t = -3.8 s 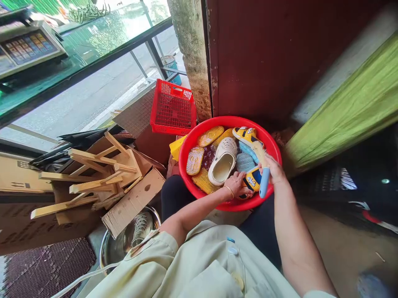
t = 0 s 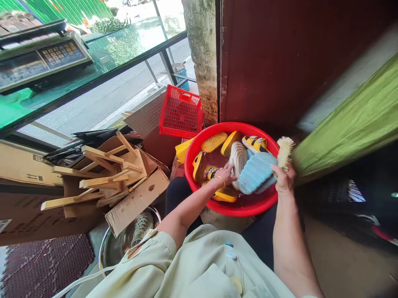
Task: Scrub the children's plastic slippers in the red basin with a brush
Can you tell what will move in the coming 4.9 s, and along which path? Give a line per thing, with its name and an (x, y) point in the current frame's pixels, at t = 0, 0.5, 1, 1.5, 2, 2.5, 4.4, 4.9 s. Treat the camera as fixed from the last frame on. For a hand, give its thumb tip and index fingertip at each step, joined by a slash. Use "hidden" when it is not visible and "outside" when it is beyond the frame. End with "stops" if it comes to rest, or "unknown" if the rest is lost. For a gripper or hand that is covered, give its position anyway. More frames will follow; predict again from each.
scrub brush with blue handle: (282, 162) (265, 164) (249, 165) (236, 166) (231, 180) (227, 182) (234, 187) (236, 186)
white perforated clog: (239, 161) (243, 171) stops
light blue child's slipper: (257, 173) (239, 162) (222, 163) (221, 163) (221, 162) (220, 161) (218, 167) (219, 168)
left hand: (236, 180)/(233, 166) (222, 162)/(226, 162) (225, 174)/(225, 161) (226, 170)/(227, 163) (214, 156)/(228, 158) (210, 157)/(227, 161) (216, 164)/(221, 167) (219, 168)/(223, 170)

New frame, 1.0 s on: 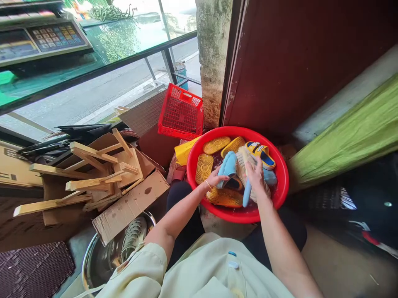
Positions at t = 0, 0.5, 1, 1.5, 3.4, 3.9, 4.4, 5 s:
scrub brush with blue handle: (254, 171) (241, 171) (236, 185) (232, 187) (239, 192) (241, 191) (243, 197) (240, 179)
light blue child's slipper: (228, 168) (227, 168) (227, 167) (226, 166) (222, 171) (222, 172) (225, 172) (225, 176)
left hand: (230, 179)/(229, 166) (231, 175)/(231, 168) (218, 160)/(232, 163) (213, 161)/(231, 165) (219, 168)/(224, 171) (222, 172)/(226, 174) (224, 172)/(227, 167) (226, 176)/(226, 163)

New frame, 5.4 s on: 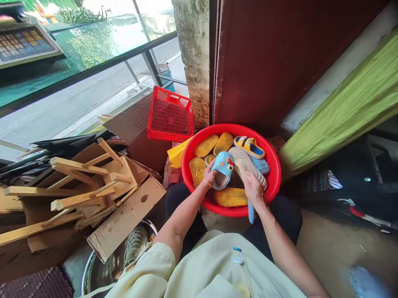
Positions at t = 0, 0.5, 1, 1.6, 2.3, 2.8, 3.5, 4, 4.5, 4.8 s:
scrub brush with blue handle: (248, 190) (245, 188) (255, 197) (256, 192) (256, 187) (255, 180) (258, 172) stops
light blue child's slipper: (222, 170) (222, 170) (220, 172) (246, 160) (253, 163) (240, 156) (221, 157) (224, 168) (224, 174) (224, 174)
yellow child's clog: (231, 197) (231, 197) (231, 197) (231, 197) (231, 197) (231, 197) (231, 197) (231, 197) (241, 199) (243, 196)
left hand: (219, 173)/(217, 160) (219, 174)/(218, 160) (220, 174)/(219, 167) (242, 179)/(240, 159) (246, 182)/(249, 164) (241, 168)/(234, 155) (216, 150)/(224, 155) (220, 172)/(213, 168) (227, 209)/(231, 190) (227, 206)/(229, 188)

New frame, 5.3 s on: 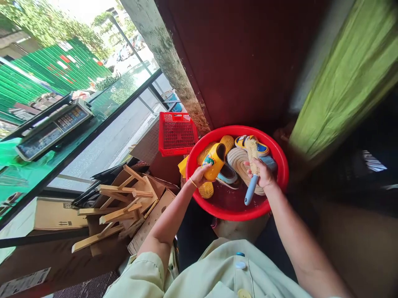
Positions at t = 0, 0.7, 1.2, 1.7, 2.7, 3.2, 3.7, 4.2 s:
scrub brush with blue handle: (254, 171) (233, 168) (239, 165) (245, 161) (238, 168) (242, 160) (232, 163) (232, 172)
yellow child's clog: (213, 161) (223, 160) (223, 159) (217, 159) (205, 151) (211, 154) (207, 157) (216, 153)
left hand: (211, 163)/(214, 166) (212, 155)/(221, 157) (231, 164)/(220, 147) (219, 158)/(213, 146) (192, 146)/(201, 147) (190, 146)/(207, 144) (186, 147)/(206, 143) (206, 147)/(222, 147)
right hand: (252, 158)/(251, 159) (227, 163)/(229, 155) (232, 158)/(237, 151) (238, 161)/(236, 154) (231, 167)/(228, 155) (238, 152)/(248, 143) (229, 166)/(231, 150) (225, 164)/(227, 153)

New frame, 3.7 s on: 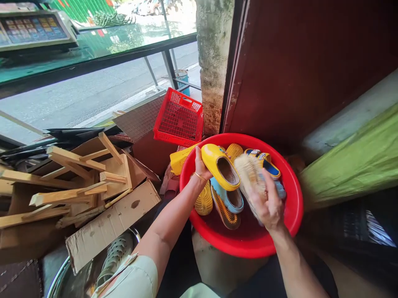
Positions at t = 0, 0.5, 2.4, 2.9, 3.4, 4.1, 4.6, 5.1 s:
scrub brush with blue handle: (256, 189) (247, 198) (247, 193) (244, 199) (270, 205) (261, 195) (271, 206) (269, 183)
yellow child's clog: (220, 166) (234, 166) (234, 177) (229, 165) (239, 159) (227, 156) (232, 181) (226, 183)
left hand: (199, 144)/(222, 148) (225, 155)/(241, 161) (233, 168)/(238, 173) (229, 161)/(232, 161) (247, 176)/(233, 149) (231, 160)/(232, 159) (235, 175)/(227, 174) (225, 179)/(221, 170)
right hand: (251, 191)/(258, 171) (243, 184)/(245, 171) (242, 185)/(238, 183) (235, 197)/(231, 199) (260, 195)/(255, 191) (252, 179)/(255, 170) (245, 201)/(256, 182) (256, 191)/(258, 178)

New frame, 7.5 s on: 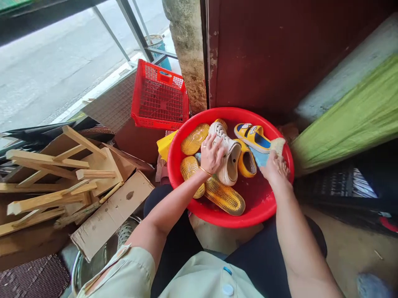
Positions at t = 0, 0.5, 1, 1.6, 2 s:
scrub brush with blue handle: (277, 157) (272, 158) (289, 175) (269, 195) (292, 181)
light blue child's slipper: (262, 159) (256, 163) (262, 178) (245, 191) (248, 195)
yellow sandal with blue insole: (253, 137) (247, 140) (251, 149) stops
left hand: (226, 152)/(225, 140) (222, 168)/(227, 151) (219, 161)/(221, 146) (258, 200)/(249, 196) (252, 194)/(246, 188)
right hand: (262, 166)/(274, 153) (257, 165)/(267, 152) (271, 173)/(279, 155) (253, 181)/(261, 166) (284, 166)/(295, 156)

